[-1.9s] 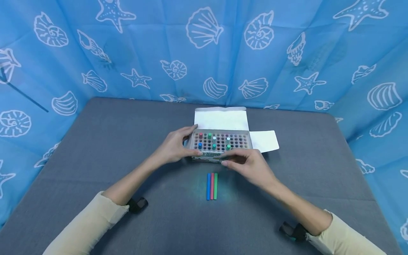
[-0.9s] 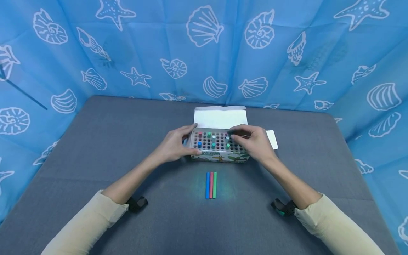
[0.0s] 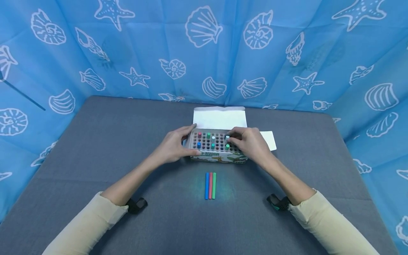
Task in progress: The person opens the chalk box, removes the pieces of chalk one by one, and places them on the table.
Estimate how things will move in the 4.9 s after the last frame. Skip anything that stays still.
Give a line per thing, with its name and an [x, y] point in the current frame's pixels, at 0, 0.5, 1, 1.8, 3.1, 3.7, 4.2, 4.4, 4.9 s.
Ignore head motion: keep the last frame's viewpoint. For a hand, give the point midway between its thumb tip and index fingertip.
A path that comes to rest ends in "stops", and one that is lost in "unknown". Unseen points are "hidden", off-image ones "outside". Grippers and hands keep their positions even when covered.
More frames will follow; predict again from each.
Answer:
white chalk stick: [228, 138] [228, 136] [230, 134] [231, 140] [224, 176] [220, 183] [219, 185] stops
right hand: [231, 139] [234, 134] [235, 129] [238, 131] [228, 165] [224, 173] stops

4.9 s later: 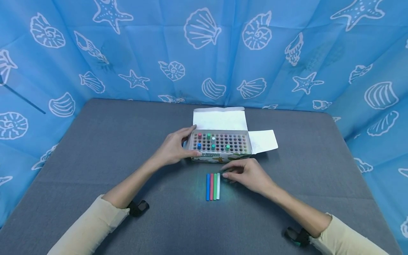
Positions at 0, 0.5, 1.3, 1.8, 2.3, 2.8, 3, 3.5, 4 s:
right hand: [227, 173] [237, 158] [234, 145] [230, 148] [231, 146] [234, 140] [234, 138] [235, 136] [237, 135]

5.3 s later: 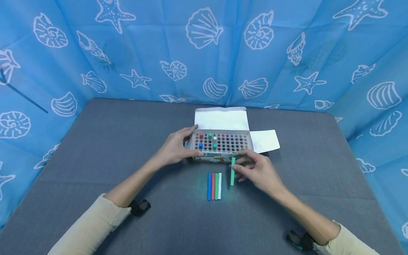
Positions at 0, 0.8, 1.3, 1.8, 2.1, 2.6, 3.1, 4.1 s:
green chalk stick: [233, 171] [227, 184] [224, 186] stops
right hand: [236, 162] [230, 175] [229, 176] [230, 172] [229, 168] [231, 150] [226, 139] [218, 141]

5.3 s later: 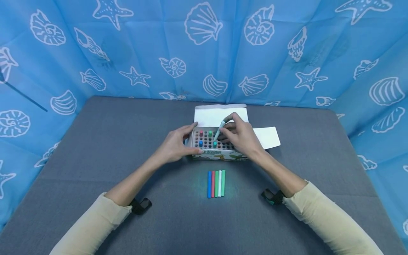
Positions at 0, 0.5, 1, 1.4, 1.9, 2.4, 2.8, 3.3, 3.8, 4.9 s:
white chalk stick: [219, 130] [226, 132] [231, 148] [231, 160] [230, 177] [228, 181] stops
right hand: [225, 127] [231, 125] [237, 139] [236, 151] [233, 167] [231, 172] [231, 173] [232, 171] [233, 161] [219, 144]

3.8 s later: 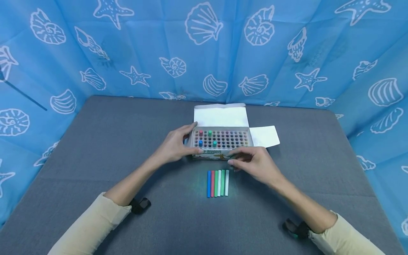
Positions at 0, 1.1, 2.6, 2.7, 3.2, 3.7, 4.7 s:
teal chalk stick: [215, 143] [215, 143] [216, 139] [217, 138] [223, 134] [231, 143] [235, 172]
right hand: [232, 160] [219, 144] [221, 139] [221, 137] [227, 128] [235, 135] [237, 164]

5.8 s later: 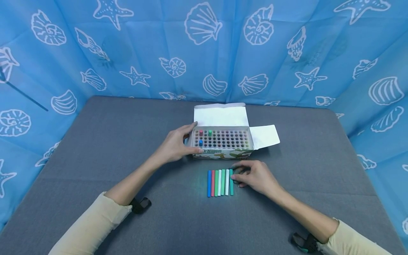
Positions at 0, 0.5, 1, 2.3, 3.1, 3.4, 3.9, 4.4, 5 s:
green chalk stick: [210, 132] [210, 132] [210, 132] [210, 132] [212, 130] [212, 130] [219, 124] [227, 132] [233, 146]
right hand: [236, 173] [236, 170] [237, 156] [216, 132] [216, 131] [217, 129] [225, 118] [230, 123] [238, 136]

